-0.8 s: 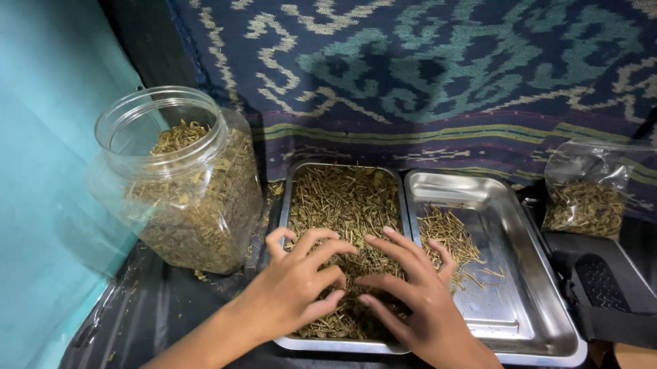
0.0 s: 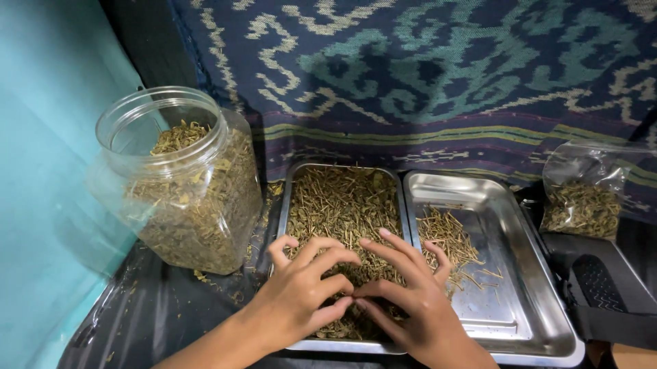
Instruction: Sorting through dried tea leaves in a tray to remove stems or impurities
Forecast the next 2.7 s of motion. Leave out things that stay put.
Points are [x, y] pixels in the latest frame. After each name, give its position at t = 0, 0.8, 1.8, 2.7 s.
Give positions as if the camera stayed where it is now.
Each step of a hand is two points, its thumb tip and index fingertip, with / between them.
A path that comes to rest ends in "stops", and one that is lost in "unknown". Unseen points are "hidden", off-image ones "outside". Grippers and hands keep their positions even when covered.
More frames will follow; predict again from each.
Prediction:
left hand: [350, 299]/[341, 294] [334, 268]/[339, 267] [353, 298]/[363, 294] [333, 258]/[331, 263]
right hand: [357, 300]/[359, 298] [452, 239]/[451, 232] [366, 305]/[366, 299] [366, 293]/[365, 288]

